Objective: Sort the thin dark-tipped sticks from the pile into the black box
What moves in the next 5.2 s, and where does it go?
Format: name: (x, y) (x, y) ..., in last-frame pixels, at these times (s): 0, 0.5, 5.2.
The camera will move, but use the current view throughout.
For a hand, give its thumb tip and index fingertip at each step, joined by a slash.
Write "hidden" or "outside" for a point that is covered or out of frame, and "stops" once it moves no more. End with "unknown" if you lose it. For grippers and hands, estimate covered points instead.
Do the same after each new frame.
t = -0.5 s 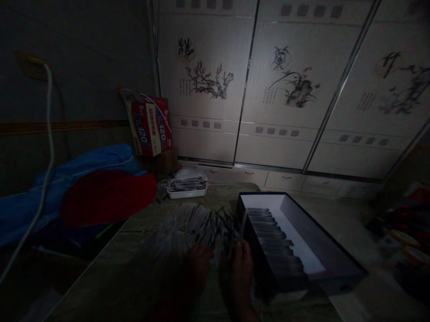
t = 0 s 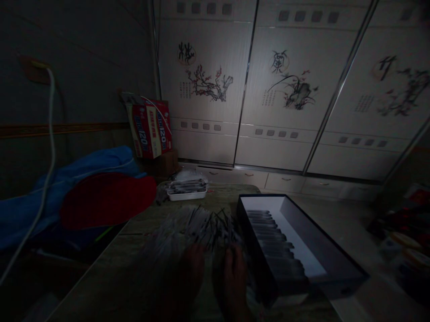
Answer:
clear dark-tipped stick: hidden (193, 249) (282, 245)
left hand: (198, 258)/(206, 249) (180, 247)/(183, 241) (178, 250)/(184, 251)
right hand: (229, 252)/(227, 246) (206, 267)/(206, 261) (293, 263)/(290, 266)

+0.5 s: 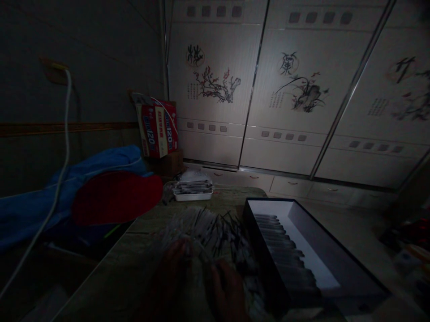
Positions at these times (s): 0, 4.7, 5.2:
clear dark-tipped stick: (201, 251) (293, 252) (293, 252)
left hand: (188, 248)/(191, 242) (187, 252)/(192, 253) unknown
right hand: (215, 271)/(213, 265) (305, 273)/(302, 275) (308, 272)/(302, 278)

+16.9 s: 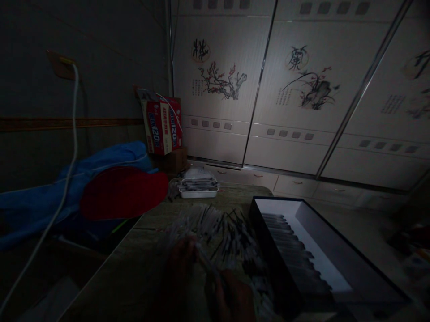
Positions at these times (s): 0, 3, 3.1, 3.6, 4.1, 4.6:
clear dark-tipped stick: (205, 261) (237, 261) (247, 256) (310, 253) (304, 263) hidden
left hand: (195, 239)/(197, 246) (208, 252)/(208, 252) (210, 252)/(209, 251) (213, 252)/(209, 243) unknown
right hand: (217, 280)/(214, 284) (241, 261)/(232, 257) (249, 259)/(242, 251) (324, 263)/(321, 266) (324, 294)/(324, 302) (283, 250)/(283, 260)

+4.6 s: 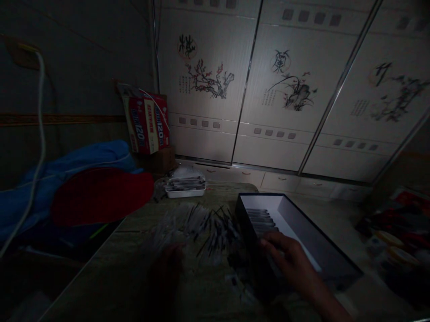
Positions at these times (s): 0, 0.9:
left hand: (179, 248)/(185, 246) (168, 248)/(175, 244)
right hand: (262, 241)/(262, 251) (179, 261)/(181, 257)

